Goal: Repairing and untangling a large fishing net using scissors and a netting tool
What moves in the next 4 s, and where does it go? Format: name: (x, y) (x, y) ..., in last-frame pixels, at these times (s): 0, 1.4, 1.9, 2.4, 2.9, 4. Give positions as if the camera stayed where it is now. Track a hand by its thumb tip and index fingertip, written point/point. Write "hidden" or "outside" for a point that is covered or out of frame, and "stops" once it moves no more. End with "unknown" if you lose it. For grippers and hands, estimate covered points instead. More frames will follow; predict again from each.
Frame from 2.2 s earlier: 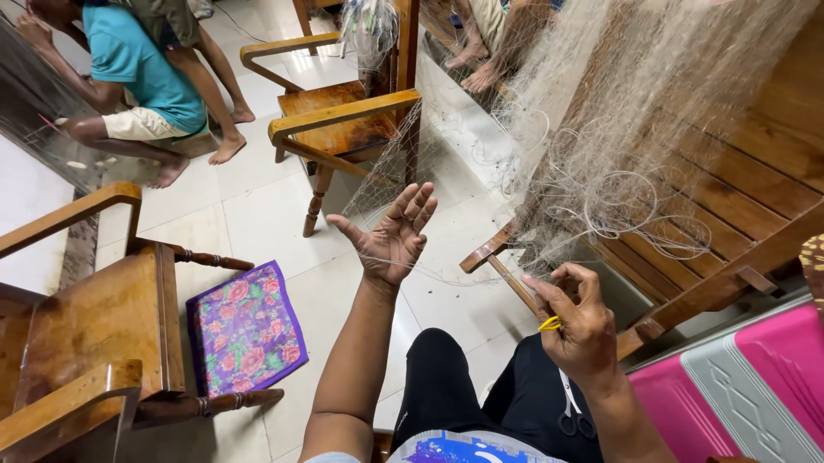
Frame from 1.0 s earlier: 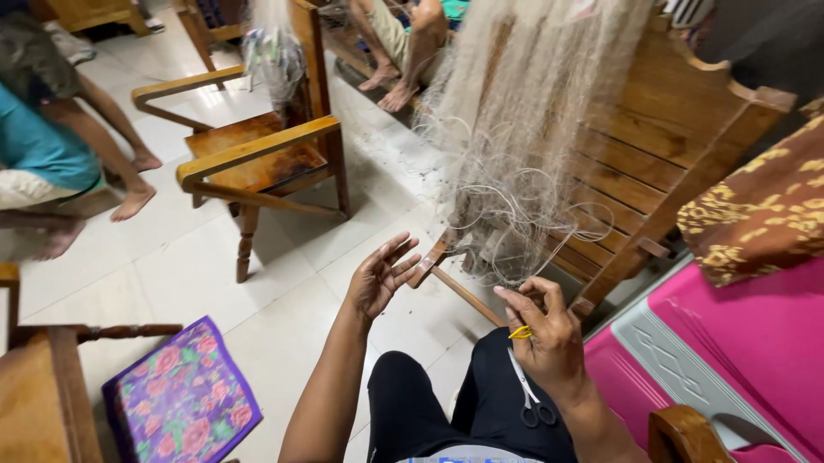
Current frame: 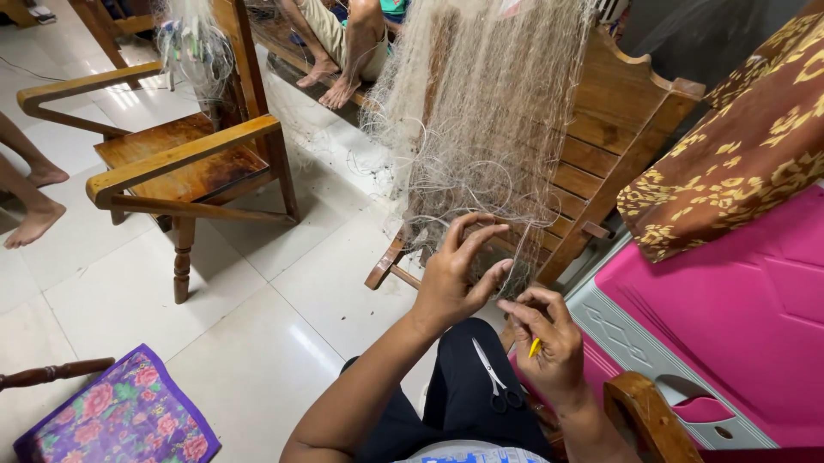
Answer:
yellow netting needle: (534, 347) (453, 269) (415, 279) (409, 281) (405, 277) (424, 194)
large translucent fishing net: (483, 135) (483, 126) (479, 116) (487, 110) (482, 119) (476, 127)
left hand: (508, 264)/(504, 227) (372, 224)/(375, 222) (354, 225)/(355, 217) (341, 226)/(346, 221) (313, 225)/(317, 223) (355, 233)/(357, 211)
right hand: (517, 313)/(501, 303) (432, 254)/(412, 234) (385, 265)/(375, 229) (395, 263)/(388, 226) (381, 269)/(365, 229) (439, 181)/(367, 162)

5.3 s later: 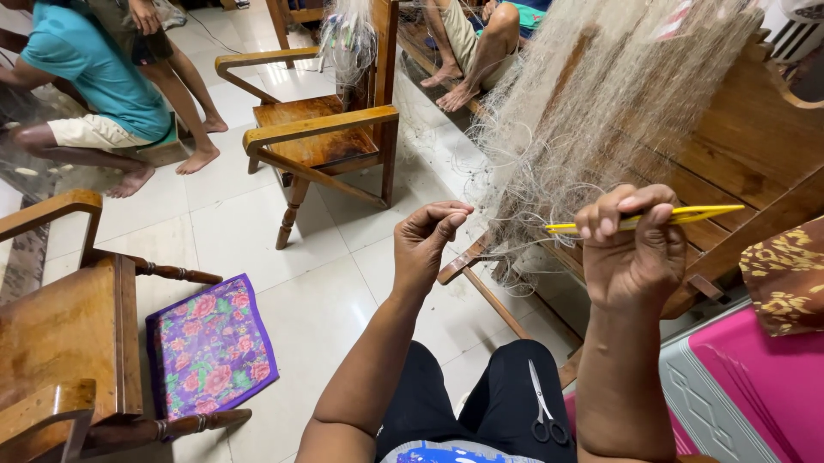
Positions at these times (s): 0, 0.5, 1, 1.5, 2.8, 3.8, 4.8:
yellow netting needle: (644, 219) (673, 230) (517, 258) (529, 255) (535, 248) (525, 252) (530, 170)
left hand: (463, 217)/(465, 218) (462, 217)/(465, 220) (481, 225)/(481, 225) (469, 220)/(474, 216) (481, 226)/(486, 218) (492, 231)/(489, 220) (459, 210)/(463, 217)
right hand: (661, 211)/(629, 214) (683, 221)/(645, 219) (488, 232)/(488, 214) (491, 223)/(494, 222) (506, 226)/(510, 232) (496, 230)/(499, 233) (530, 178)/(477, 164)

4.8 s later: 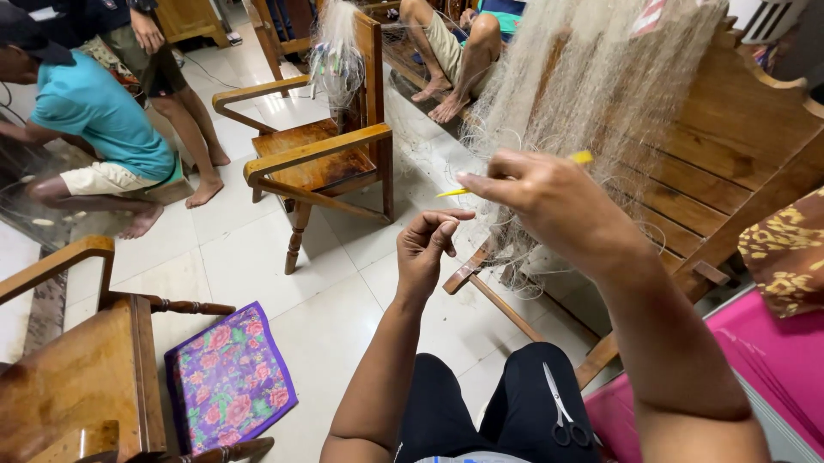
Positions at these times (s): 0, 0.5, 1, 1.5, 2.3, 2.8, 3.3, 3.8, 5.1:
yellow netting needle: (515, 176) (449, 118) (455, 157) (455, 237) (523, 282) (404, 370) (496, 261) (527, 223) (505, 213)
left hand: (451, 222)/(455, 229) (456, 224)/(457, 224) (455, 225)/(455, 224) (448, 226)/(447, 225) (458, 232)/(464, 232) (465, 235)/(473, 234) (461, 231)/(461, 233) (466, 230)/(466, 233) (473, 231)/(477, 230)
right hand: (516, 184)/(462, 176) (450, 167)/(451, 183) (469, 193)/(459, 208) (433, 266)/(436, 270) (536, 271)/(523, 272) (384, 410)/(369, 404) (452, 300)/(462, 281) (495, 232)/(489, 237) (476, 231)/(476, 215)

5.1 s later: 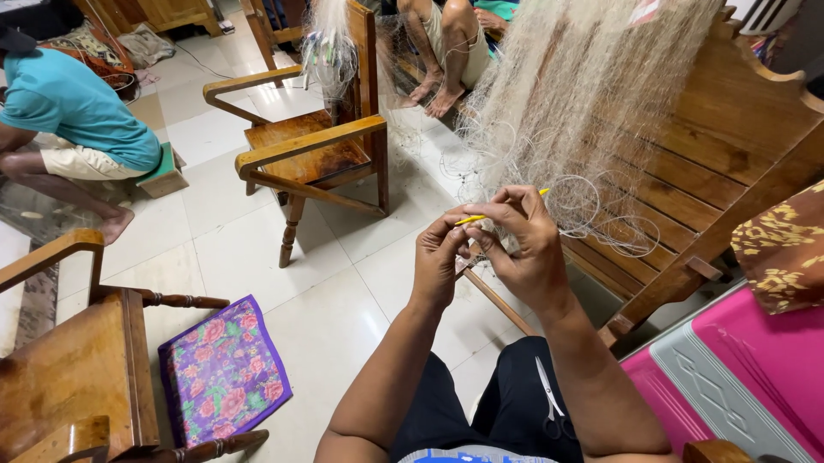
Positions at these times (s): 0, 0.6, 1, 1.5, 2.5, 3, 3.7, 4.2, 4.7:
yellow netting needle: (500, 207) (511, 259) (518, 291) (491, 304) (524, 301) (553, 240) (500, 251) (562, 302) (588, 305)
large translucent fishing net: (577, 122) (565, 140) (567, 142) (567, 135) (574, 132) (573, 130) (579, 131) stops
left hand: (467, 225)/(472, 224) (471, 225)/(471, 227) (476, 227)/(475, 229) (477, 239)/(478, 236) (480, 250)/(479, 254) (477, 244)/(479, 245) (485, 245)/(484, 245) (484, 236)/(488, 236) (482, 237)/(484, 235)
right hand: (469, 226)/(469, 210) (540, 314)/(546, 316) (495, 283)/(489, 274) (470, 291)/(461, 289) (493, 313)/(464, 287) (517, 239)/(515, 238) (495, 253)/(502, 247) (569, 322)/(584, 324) (606, 333)/(615, 320)

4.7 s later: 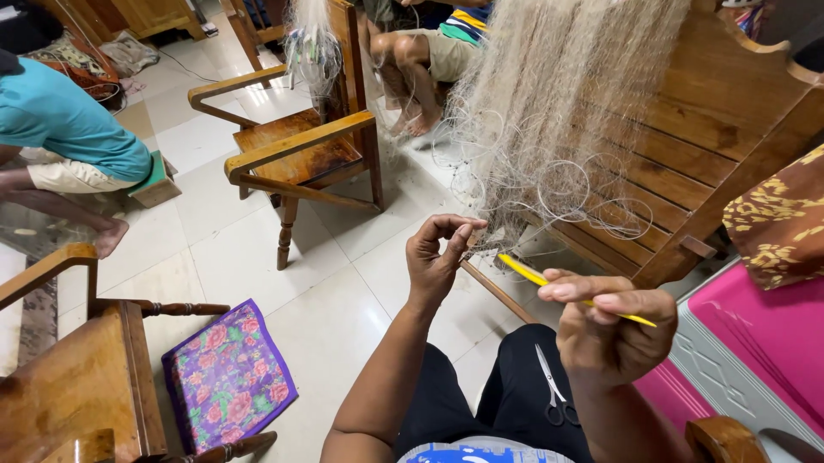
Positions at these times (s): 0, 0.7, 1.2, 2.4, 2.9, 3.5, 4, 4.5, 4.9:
yellow netting needle: (573, 292) (636, 326) (571, 228) (526, 216) (508, 218) (561, 235) (541, 288) (602, 252) (659, 211)
large translucent fishing net: (561, 118) (558, 119) (560, 113) (558, 116) (559, 119) (553, 132) (548, 137) (553, 131) (548, 126)
left hand: (468, 228)/(470, 226) (477, 228)/(467, 221) (459, 213)/(459, 214) (464, 215)/(458, 214) (471, 215)/(468, 214) (489, 219)/(485, 218) (485, 220)/(487, 214) (511, 220)/(499, 207) (563, 236)/(574, 224)
right hand: (593, 319)/(601, 306) (644, 356)/(689, 352) (540, 232)/(526, 225) (502, 223)/(492, 222) (483, 235)/(487, 218) (558, 237)/(550, 234) (509, 281)/(504, 277) (578, 250)/(566, 236) (670, 192)/(660, 181)

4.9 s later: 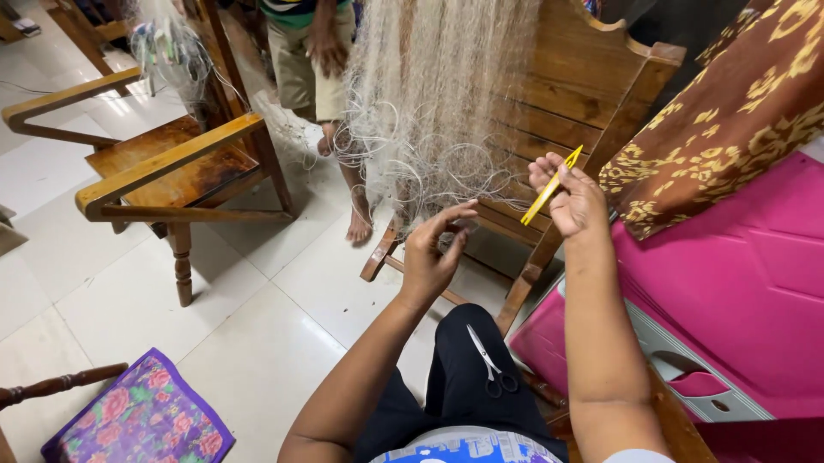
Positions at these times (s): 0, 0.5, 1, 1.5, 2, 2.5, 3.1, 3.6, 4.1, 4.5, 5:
yellow netting needle: (551, 185) (508, 205) (527, 267) (535, 285) (558, 280) (591, 273) (600, 272) (598, 266) (594, 263) (599, 258) (604, 257)
large translucent fishing net: (438, 116) (432, 120) (439, 127) (454, 116) (456, 118) (462, 120) (457, 124) (445, 130) stops
left hand: (471, 229)/(479, 216) (465, 253)/(471, 250) (417, 243)/(418, 220) (455, 223)/(465, 192) (477, 166)/(486, 161) (464, 181)/(477, 177) (431, 183)/(486, 182) (434, 199)/(500, 185) (446, 202)/(508, 185) (467, 210)/(519, 181) (480, 215)/(514, 185)
right hand: (558, 166)/(548, 156) (486, 206)/(480, 183) (504, 261)/(494, 254) (514, 273)/(512, 261) (533, 263)/(531, 265) (563, 254)/(567, 255) (570, 253)/(575, 251) (566, 247)/(567, 247) (563, 243)/(559, 247) (570, 242)/(567, 246) (575, 240)/(573, 242)

